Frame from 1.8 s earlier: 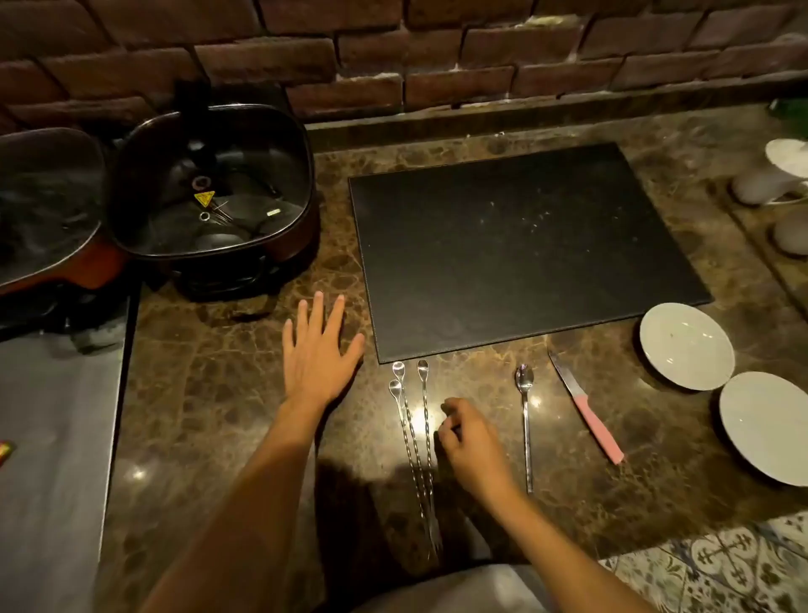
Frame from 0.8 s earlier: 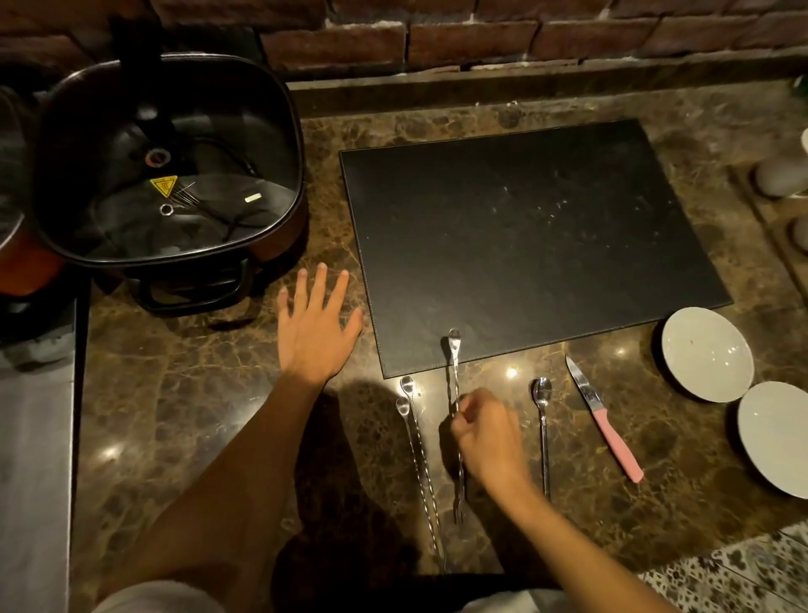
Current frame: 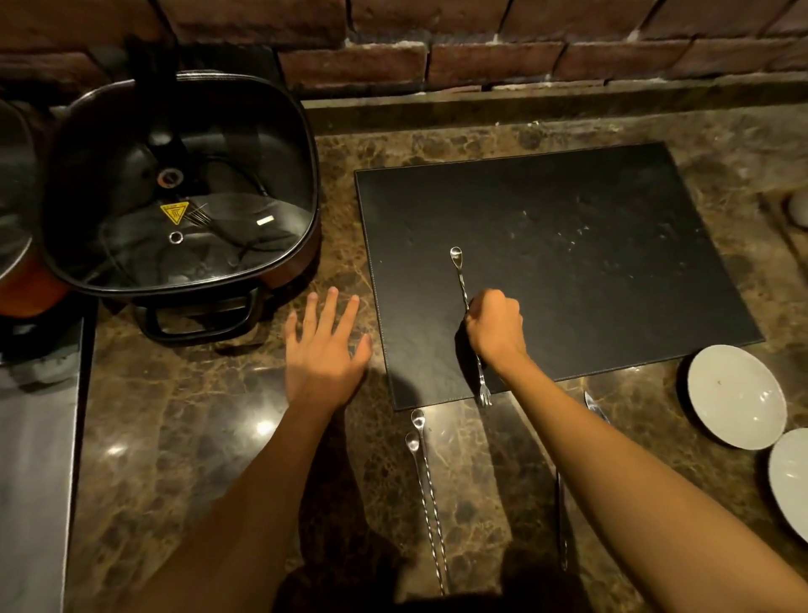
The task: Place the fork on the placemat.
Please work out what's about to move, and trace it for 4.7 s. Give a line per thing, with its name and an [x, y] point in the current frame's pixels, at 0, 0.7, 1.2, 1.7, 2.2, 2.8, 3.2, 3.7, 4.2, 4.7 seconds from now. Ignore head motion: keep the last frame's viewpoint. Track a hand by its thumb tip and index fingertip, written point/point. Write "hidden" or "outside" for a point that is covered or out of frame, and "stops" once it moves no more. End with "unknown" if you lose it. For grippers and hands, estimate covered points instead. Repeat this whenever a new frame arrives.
long twisted steel fork-spoon: [433, 498] [433, 498] [435, 500] [449, 503] [455, 384] [447, 335] stops
long twisted steel fork-spoon: [428, 522] [428, 522] [428, 522] [428, 522] [428, 522] [428, 522] [428, 522] [424, 512] [431, 422] [416, 342]
right hand: [479, 313]/[474, 317] [450, 519]/[445, 521] [459, 525]/[440, 518] [464, 513]/[457, 516] [455, 383]/[454, 383] [450, 323]/[452, 327] [445, 396]/[439, 394] [434, 528]/[427, 516] [438, 417]/[434, 422] [417, 326]/[420, 326]

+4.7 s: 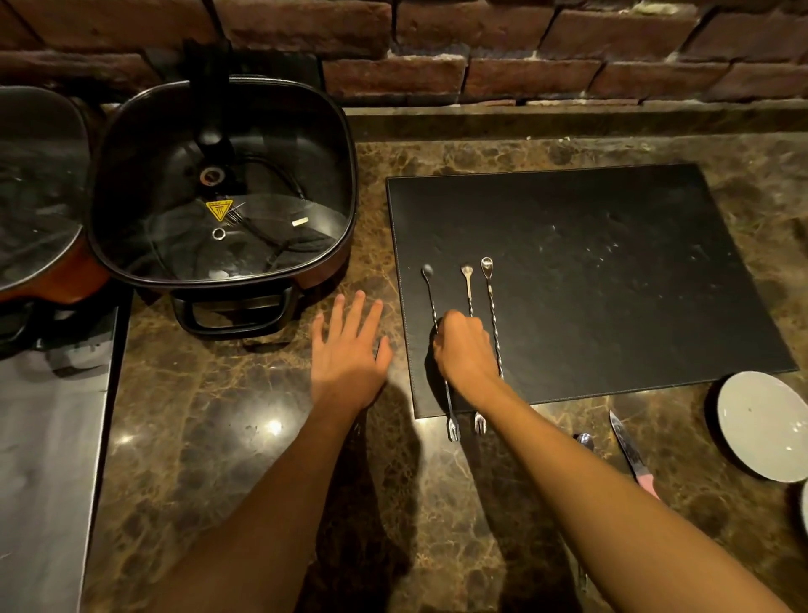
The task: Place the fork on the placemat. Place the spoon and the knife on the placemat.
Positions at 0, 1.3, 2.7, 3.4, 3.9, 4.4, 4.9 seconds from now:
steel spoon: [583, 442] [606, 503] [548, 332] stops
pink-handled knife: [645, 479] [645, 479] [645, 479] [653, 489] [622, 342] [600, 327] [604, 327]
left hand: [381, 339]/[372, 304] [562, 489]/[576, 446] [558, 490]/[572, 444] [591, 476]/[596, 429] [594, 472]/[602, 424] [595, 471]/[602, 426] [631, 465]/[625, 418]
right hand: [443, 335]/[446, 334] [611, 510]/[607, 517] [598, 347]/[601, 348] [657, 510]/[654, 502] [621, 352]/[626, 351] [598, 334]/[609, 330] [758, 381]/[750, 379]

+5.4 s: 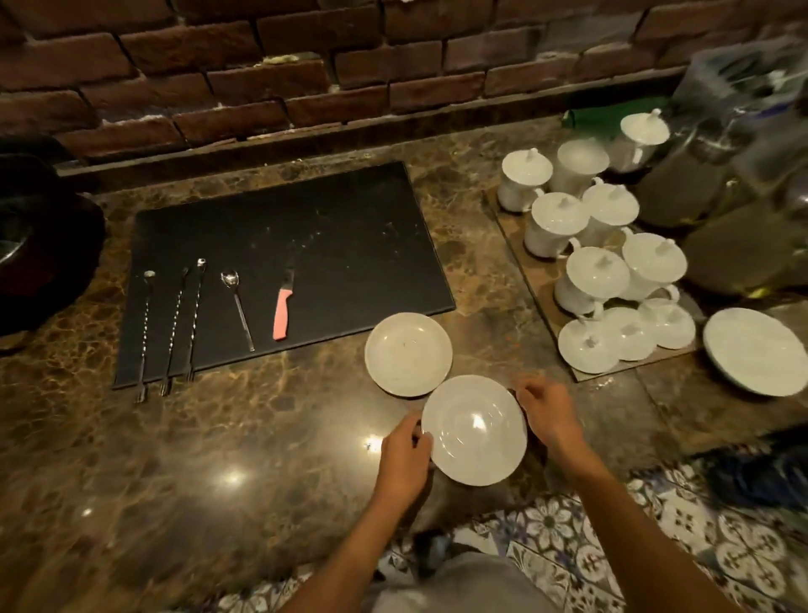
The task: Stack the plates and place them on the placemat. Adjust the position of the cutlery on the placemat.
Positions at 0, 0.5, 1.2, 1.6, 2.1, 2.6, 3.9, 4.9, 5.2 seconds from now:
larger white plate: [473, 430] [464, 412] [408, 353] [409, 353] [394, 280] [398, 274] stops
left hand: [424, 435]/[432, 417] [416, 419]/[428, 394] [367, 357]/[380, 336] [367, 353]/[376, 328] [353, 282]/[360, 265] [362, 272]/[369, 256] [86, 331]/[79, 308] [109, 327]/[103, 304] [108, 328]/[103, 303]
right hand: [521, 393]/[509, 402] [509, 390]/[498, 392] [450, 333]/[435, 328] [448, 334]/[440, 345] [433, 265]/[422, 270] [435, 260]/[426, 266] [177, 349]/[171, 347] [143, 322]/[140, 325] [132, 310]/[135, 312]

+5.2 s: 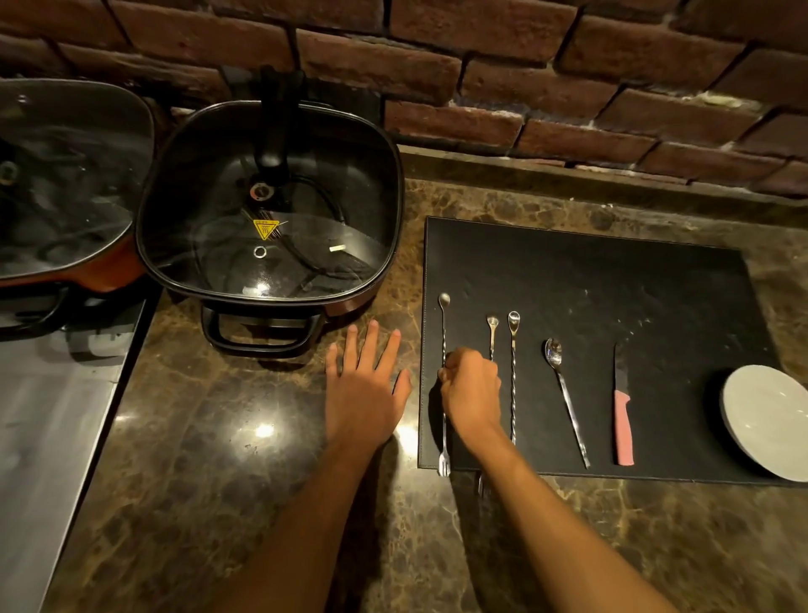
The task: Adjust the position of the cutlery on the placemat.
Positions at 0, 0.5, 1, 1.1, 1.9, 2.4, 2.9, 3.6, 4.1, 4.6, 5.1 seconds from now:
long twisted steel fork-spoon: [514, 394] [514, 394] [514, 394] [514, 394] [514, 394] [514, 394] [514, 394] [514, 394] [511, 387] [499, 382] [488, 373]
long twisted steel fork-spoon: [492, 354] [492, 354] [492, 354] [492, 354] [477, 389] [460, 367] stops
long twisted steel fork-spoon: [444, 383] [438, 370] stops
right hand: [451, 367]/[448, 369] [446, 355]/[442, 358] [441, 353]/[443, 357] [441, 351]/[445, 359] [494, 387]/[483, 385] [469, 364]/[466, 370] [474, 368]/[476, 377] [472, 365]/[472, 367] [504, 370]/[506, 370] [512, 391]/[505, 384] [496, 372]/[493, 373]

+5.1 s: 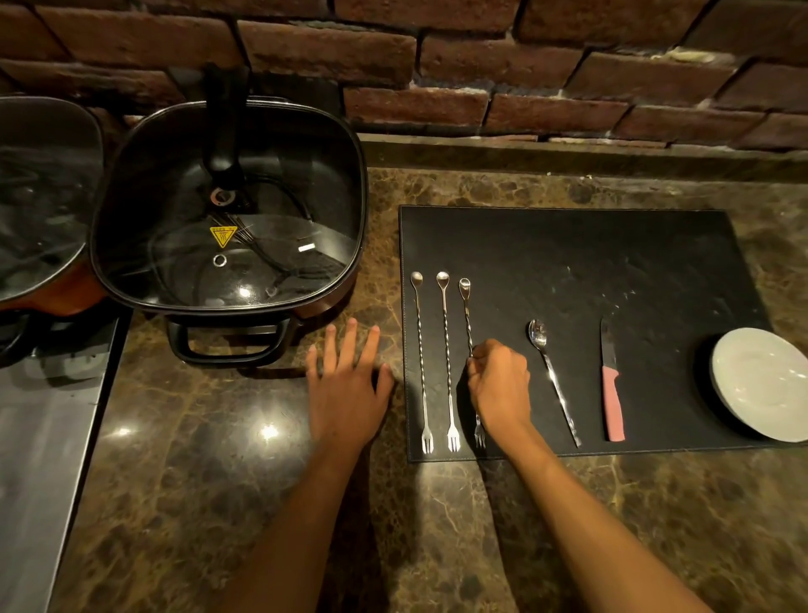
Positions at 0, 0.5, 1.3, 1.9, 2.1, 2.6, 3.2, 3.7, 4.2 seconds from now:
steel spoon: [554, 380] [554, 380] [554, 380] [554, 380] [557, 381] [555, 379] [521, 352] stops
pink-handled knife: [610, 378] [610, 378] [610, 378] [610, 378] [610, 378] [610, 378] [610, 378] [614, 376] [598, 364]
left hand: [381, 365]/[368, 327] [380, 364]/[368, 328] [380, 365]/[368, 328] [460, 414]/[452, 372] [550, 507]/[554, 458] [559, 525]/[558, 471] [561, 525]/[556, 479] [577, 527]/[577, 471] [611, 531]/[610, 481]
right hand: [479, 359]/[477, 361] [481, 359]/[479, 361] [478, 354]/[477, 358] [586, 387]/[575, 385] [572, 386]/[569, 386] [568, 386]/[568, 393] [526, 357]/[527, 353] [610, 382]/[624, 379] [606, 379]/[609, 375]

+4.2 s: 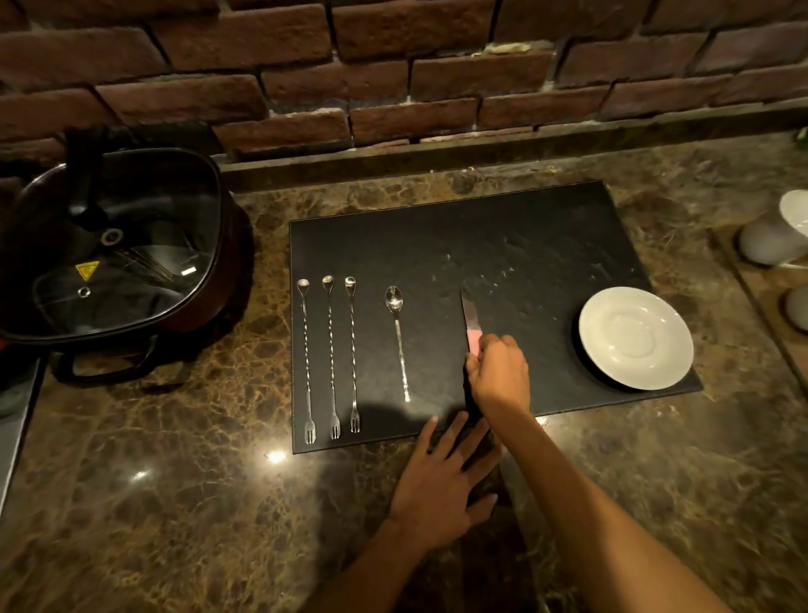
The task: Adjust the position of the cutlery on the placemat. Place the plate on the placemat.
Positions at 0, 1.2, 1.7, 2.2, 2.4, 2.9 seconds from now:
pink-handled knife: [475, 341] [454, 329] [461, 329] stops
larger white plate: [636, 337] [636, 337] [636, 337] [631, 338] [630, 340] [599, 311]
left hand: [491, 497]/[495, 450] [492, 493]/[493, 452] [546, 423]/[534, 385] [593, 346]/[595, 320] [595, 345]/[605, 315] [563, 323]/[584, 290]
right hand: [474, 353]/[482, 350] [450, 344]/[465, 336] [598, 343]/[590, 341] [690, 337]/[672, 324] [688, 338]/[669, 326] [651, 312]/[631, 298]

